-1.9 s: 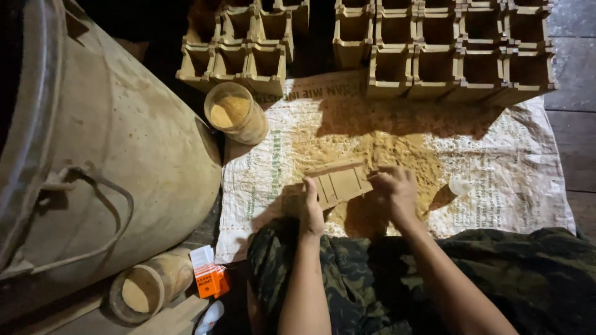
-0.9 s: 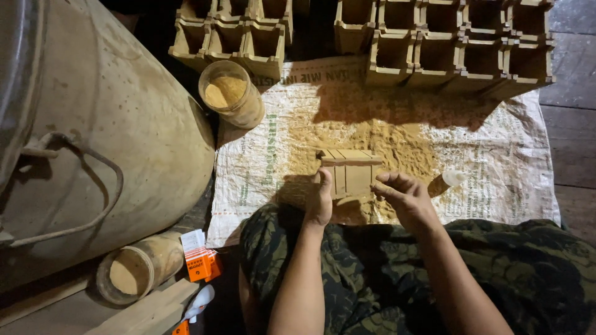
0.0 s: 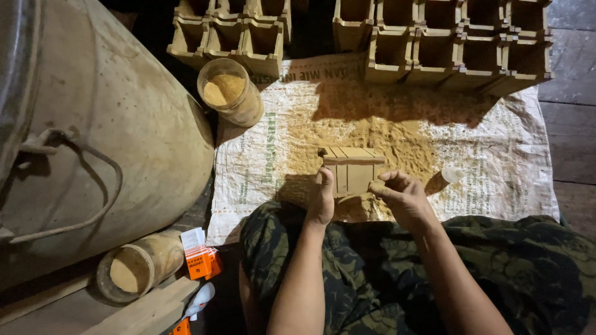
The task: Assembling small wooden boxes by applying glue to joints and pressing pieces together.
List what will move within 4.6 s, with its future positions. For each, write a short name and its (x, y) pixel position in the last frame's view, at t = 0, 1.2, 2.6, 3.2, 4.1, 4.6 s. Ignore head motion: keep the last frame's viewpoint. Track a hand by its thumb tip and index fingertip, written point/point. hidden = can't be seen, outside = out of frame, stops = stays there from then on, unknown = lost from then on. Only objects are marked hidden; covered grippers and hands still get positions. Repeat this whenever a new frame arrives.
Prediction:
small grooved wooden box: (352, 171) (352, 170) (346, 168) (343, 165) (350, 168) (332, 161)
left hand: (325, 166)/(330, 161) (327, 172)/(331, 169) (317, 156)/(320, 148) (314, 156)/(326, 144) (321, 155)/(322, 147) (301, 156)/(302, 148)
right hand: (370, 190)/(378, 177) (367, 192)/(380, 178) (357, 196)/(359, 179) (373, 196)/(379, 194) (357, 196)/(359, 177) (384, 200)/(391, 187)

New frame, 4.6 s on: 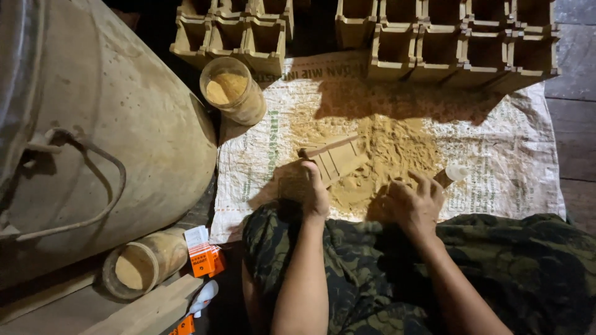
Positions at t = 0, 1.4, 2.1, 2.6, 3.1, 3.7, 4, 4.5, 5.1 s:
small grooved wooden box: (335, 160) (354, 167) (355, 167) (355, 165) (350, 164) (358, 170) (361, 172) (366, 173) (359, 169)
left hand: (304, 155)/(305, 147) (322, 168)/(329, 156) (320, 168)/(329, 160) (320, 167)/(329, 158) (314, 168)/(336, 169) (328, 168)/(349, 173) (347, 173)/(351, 185) (348, 175)/(355, 183) (321, 164)/(336, 183)
right hand: (387, 199)/(395, 185) (356, 199)/(358, 191) (372, 192)/(377, 175) (360, 201)/(363, 188) (367, 200)/(370, 201) (349, 192)/(359, 188) (350, 196)/(372, 170) (360, 188)/(376, 164) (375, 207)/(377, 199)

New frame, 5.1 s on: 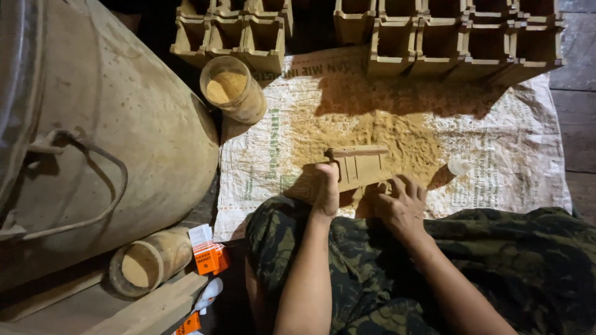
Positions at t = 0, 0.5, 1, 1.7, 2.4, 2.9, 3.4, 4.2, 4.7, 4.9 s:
left hand: (321, 162)/(337, 181) (320, 167)/(333, 184) (328, 170)/(337, 162) (328, 169)/(334, 163) (331, 168)/(339, 166) (336, 166)/(337, 166) (336, 169)/(341, 167) (333, 157)/(343, 154) (338, 155)/(345, 145) (334, 171)/(342, 166)
right hand: (376, 205)/(378, 196) (384, 181)/(391, 176) (389, 185)/(398, 173) (392, 180)/(398, 172) (380, 187)/(394, 171) (373, 189)/(392, 169) (376, 188)/(396, 170) (381, 187)/(400, 166) (365, 184)/(393, 161) (368, 184)/(397, 163)

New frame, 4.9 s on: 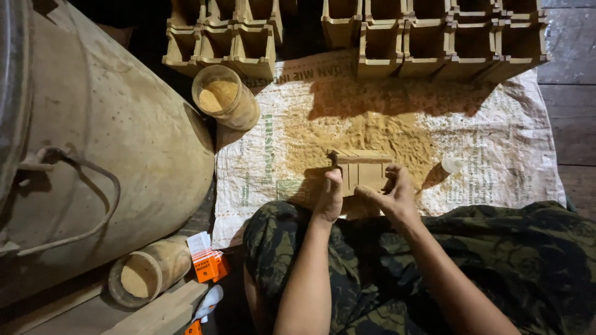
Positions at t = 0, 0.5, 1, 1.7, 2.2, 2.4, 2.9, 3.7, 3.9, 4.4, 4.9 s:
left hand: (329, 173)/(337, 168) (329, 170)/(337, 161) (330, 170)/(340, 159) (322, 166)/(342, 156) (322, 171)/(342, 165) (326, 173)/(344, 164) (337, 164)/(348, 159) (337, 168)/(351, 187) (334, 168)/(348, 187) (320, 171)/(342, 163) (312, 171)/(335, 162)
right hand: (362, 185)/(390, 164) (355, 190)/(388, 160) (357, 190)/(391, 161) (376, 202)/(380, 195) (383, 185)/(384, 185) (351, 194)/(354, 196) (349, 192)/(359, 178) (353, 189)/(357, 179) (352, 186)/(360, 174) (384, 201)/(385, 191) (387, 181)/(392, 183)

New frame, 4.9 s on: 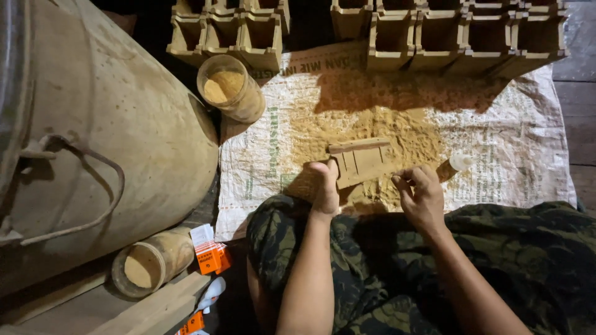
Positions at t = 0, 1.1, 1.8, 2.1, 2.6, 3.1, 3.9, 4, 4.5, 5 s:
small white glue bottle: (460, 162) (460, 162) (458, 162) (460, 164) (403, 192) (384, 197) stops
left hand: (318, 165)/(341, 156) (339, 159)/(346, 185) (330, 167)/(349, 179) (325, 169)/(350, 166) (324, 153)/(351, 163) (322, 163)/(349, 167) (328, 156)/(356, 173) (326, 163)/(353, 153) (324, 165)/(345, 149) (327, 171)/(360, 173)
right hand: (395, 177)/(400, 179) (371, 172)/(382, 167) (434, 160)/(473, 151) (453, 159)/(459, 155) (394, 199)/(405, 184) (384, 199)/(384, 192) stops

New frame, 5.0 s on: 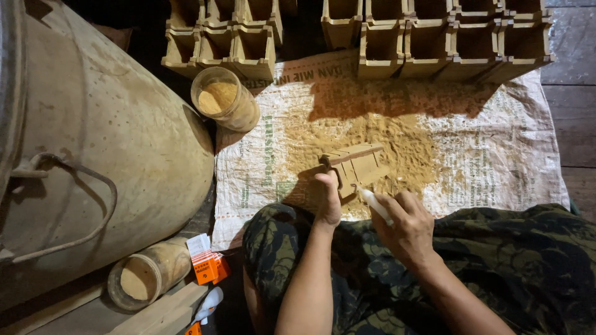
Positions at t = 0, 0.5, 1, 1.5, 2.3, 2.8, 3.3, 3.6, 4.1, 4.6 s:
small white glue bottle: (374, 205) (376, 207) (361, 212) (361, 211) (361, 211) (364, 211) (371, 208) (376, 205) (385, 202) (389, 199)
left hand: (318, 180)/(351, 180) (317, 168)/(336, 189) (315, 170)/(336, 187) (314, 171)/(332, 188) (316, 170)/(336, 187) (316, 170)/(336, 186) (317, 168)/(333, 185) (316, 169)/(334, 184) (316, 171)/(335, 187) (320, 170)/(338, 190)
right hand: (374, 206)/(377, 201) (380, 209)/(378, 204) (363, 211)/(362, 207) (361, 214)/(363, 206) (363, 213)/(363, 207) (365, 211)/(365, 205) (369, 209)/(373, 205) (378, 205)/(379, 203) (385, 203)/(387, 200) (392, 198)/(392, 197)

